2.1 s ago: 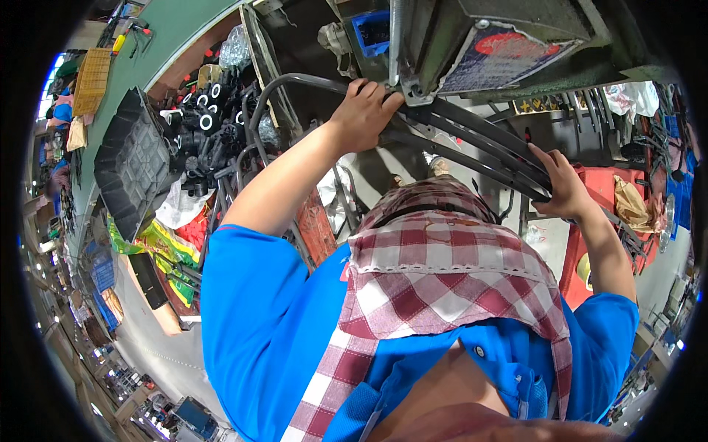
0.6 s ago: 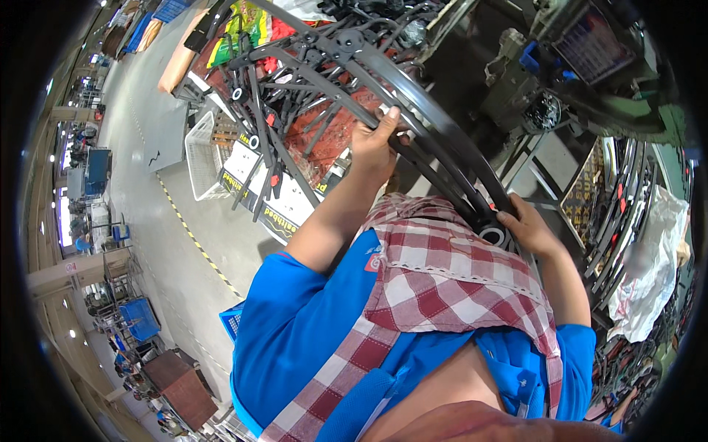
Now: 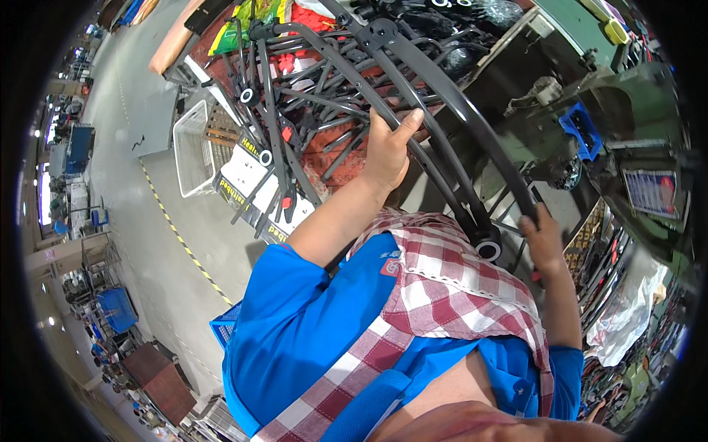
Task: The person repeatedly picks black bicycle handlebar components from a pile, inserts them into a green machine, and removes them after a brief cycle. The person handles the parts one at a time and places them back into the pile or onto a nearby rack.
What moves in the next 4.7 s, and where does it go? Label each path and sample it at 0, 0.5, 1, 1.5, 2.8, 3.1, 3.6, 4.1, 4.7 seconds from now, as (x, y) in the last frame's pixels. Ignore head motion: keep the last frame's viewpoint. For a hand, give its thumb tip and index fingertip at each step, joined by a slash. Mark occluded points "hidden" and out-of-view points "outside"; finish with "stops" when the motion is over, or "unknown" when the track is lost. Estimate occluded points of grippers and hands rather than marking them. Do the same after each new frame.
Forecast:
black folding tube frame assembly: (409, 105) (346, 97) (319, 101) (299, 87) (303, 127) (279, 138) (268, 120) (217, 89) (217, 89)
left hand: (419, 113)/(402, 98) (311, 76)/(294, 69) (240, 82)/(235, 80) (264, 67)/(259, 68) (327, 145)/(316, 134) (336, 211)/(314, 211) (324, 213)/(303, 217) (344, 169)/(330, 158) (417, 91)/(416, 76)
right hand: (523, 217)/(532, 214) (498, 149)/(458, 169) (503, 147)/(472, 175) (420, 184)/(424, 172) (612, 226)/(613, 229) (621, 215)/(622, 217) (607, 179)/(608, 177) (593, 164)/(595, 162) (598, 179)/(601, 175)

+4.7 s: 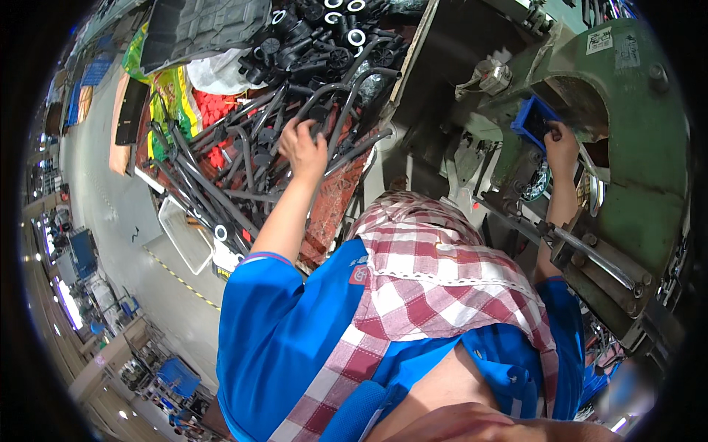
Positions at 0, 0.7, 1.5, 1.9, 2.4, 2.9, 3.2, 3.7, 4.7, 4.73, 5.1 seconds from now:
black two-socket joint with white ring: hidden hidden hidden (342, 36) (436, 179) (453, 263) (435, 282) (443, 279) (445, 274) (446, 274) (476, 247)
long curved black tube: hidden hidden hidden hidden hidden hidden hidden (610, 263) (613, 254) (615, 256) (645, 314)
left hand: (319, 135)/(311, 122) (351, 51)/(353, 40) (349, 52)/(350, 37) (353, 46)/(335, 26) (433, 193)/(439, 139) (456, 263)/(463, 245) (446, 273)/(443, 266) (453, 270)/(440, 261) (456, 270)/(448, 262) (457, 268)/(449, 261) (482, 240)/(479, 228)
right hand: (548, 131)/(550, 125) (538, 144)/(544, 136) (543, 205)/(545, 202) (520, 222)/(522, 216) (499, 204)/(501, 191) (596, 245)/(600, 244) (601, 259)/(603, 262) (599, 242)/(595, 248) (609, 253)/(612, 247) (612, 255)/(615, 247) (644, 320)/(648, 296)

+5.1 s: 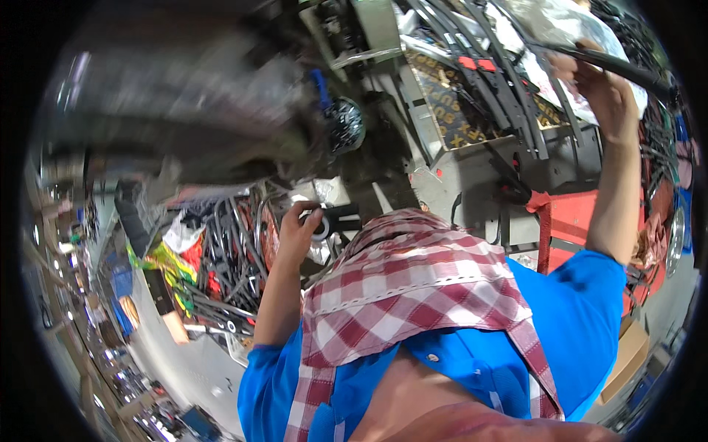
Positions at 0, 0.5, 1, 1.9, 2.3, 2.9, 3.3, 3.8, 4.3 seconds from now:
black two-socket joint with white ring: (326, 221) (271, 237) (224, 294) (230, 314) (234, 304) (234, 294) (257, 271) (300, 166) (309, 157)
long curved black tube: (597, 60) (447, 181) (309, 236) (281, 247) (307, 236) (326, 231) (346, 223) (391, 155) (409, 144)
left hand: (319, 214)/(317, 206) (289, 246)/(253, 228) (251, 295)/(205, 302) (206, 324)/(224, 296) (231, 315)/(226, 289) (230, 296)/(239, 272) (254, 271)/(265, 251) (304, 173)/(308, 148) (311, 159)/(314, 135)
right hand: (601, 66)/(571, 40) (449, 205)/(439, 193) (314, 243)/(331, 225) (289, 255)/(304, 234) (311, 246)/(328, 225) (333, 242)/(343, 218) (347, 236)/(363, 212) (390, 164)/(413, 155) (406, 153)/(431, 142)

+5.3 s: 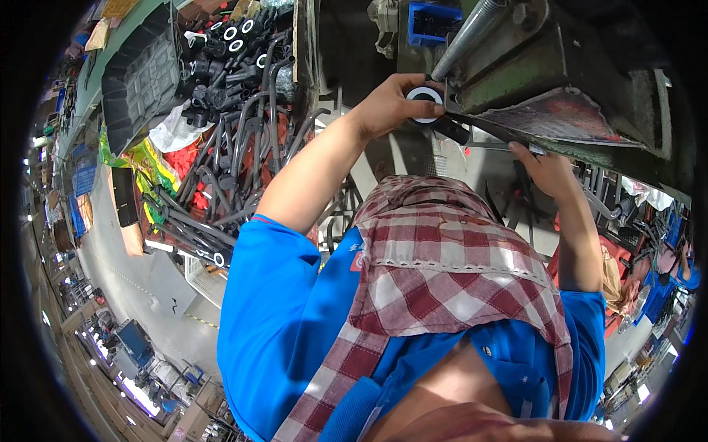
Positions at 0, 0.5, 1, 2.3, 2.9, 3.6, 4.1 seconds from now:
black two-socket joint with white ring: (430, 108) (416, 103) (433, 99) (433, 103) (440, 105) (445, 100) (417, 178)
long curved black tube: (515, 140) (506, 135) (523, 142) (508, 141) (503, 148) (510, 148) (481, 214)
left hand: (443, 112)/(445, 94) (424, 104)/(430, 89) (442, 101)/(447, 90) (441, 93)/(447, 95) (431, 69)/(439, 86) (438, 28)/(435, 27) (438, 17)/(437, 20)
right hand: (517, 149)/(519, 133) (500, 141)/(507, 124) (521, 138)/(522, 125) (502, 148)/(516, 150) (497, 152)/(513, 158) (502, 154)/(518, 165) (477, 226)/(486, 218)

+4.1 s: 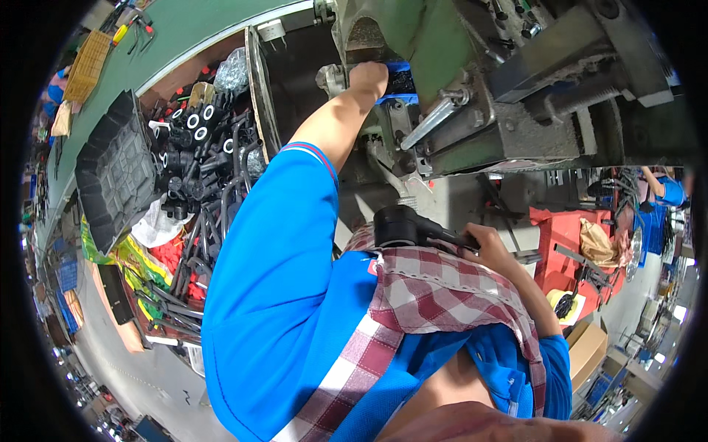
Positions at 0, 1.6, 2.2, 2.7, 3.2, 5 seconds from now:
black two-socket joint with white ring: (400, 228) (483, 224) (536, 205) (512, 210) (509, 215) (454, 193)
long curved black tube: (462, 241) (495, 191) (450, 216) (456, 240) (466, 234) (384, 269)
left hand: (385, 75)/(384, 77) (380, 76)/(379, 74) (413, 141)/(420, 126) (394, 86)/(392, 84) (386, 77)/(385, 76) (344, 201)/(344, 195)
right hand: (462, 252)/(468, 242) (469, 242)/(486, 202) (541, 196)/(546, 185) (528, 195)/(516, 194) (524, 198)/(513, 197) (461, 172)/(448, 174)

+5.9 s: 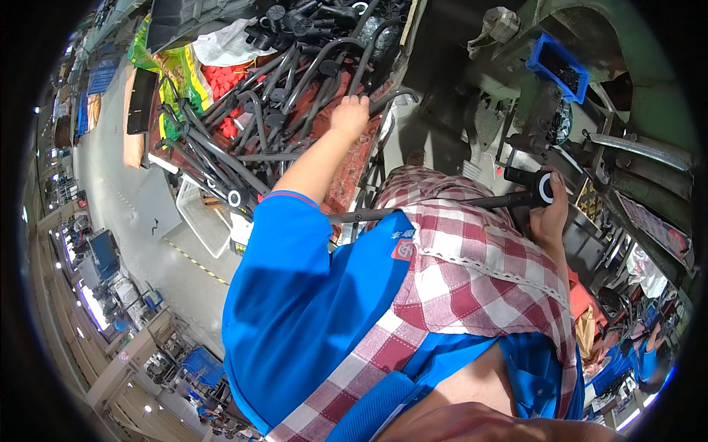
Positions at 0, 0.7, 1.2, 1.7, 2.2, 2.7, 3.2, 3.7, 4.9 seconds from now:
black two-socket joint with white ring: (538, 188) (530, 182) (531, 180) (516, 165) (514, 163) (537, 184) (546, 206) (539, 196) (566, 228)
long curved black tube: (426, 207) (419, 225) (418, 229) (401, 221) (398, 214) (425, 205) (439, 217) (427, 226) (444, 252)
hooked black tube with plastic bracket: (358, 75) (341, 118) (277, 116) (229, 123) (269, 116) (318, 116) (331, 123) (319, 162) (402, 208)
left hand: (363, 110)/(360, 107) (354, 87)/(343, 75) (245, 52)/(235, 52) (183, 74)/(171, 83) (211, 107)/(180, 118) (377, 141)/(379, 125) (390, 132)/(390, 125) (429, 141)/(409, 131) (426, 214)/(398, 201)
right hand: (556, 174)/(545, 167) (548, 167)/(537, 160) (546, 164)/(534, 158) (533, 148)/(519, 142) (530, 146)/(517, 140) (556, 171)/(544, 163) (565, 194)/(555, 185) (557, 182)/(546, 170) (593, 225)/(570, 198)

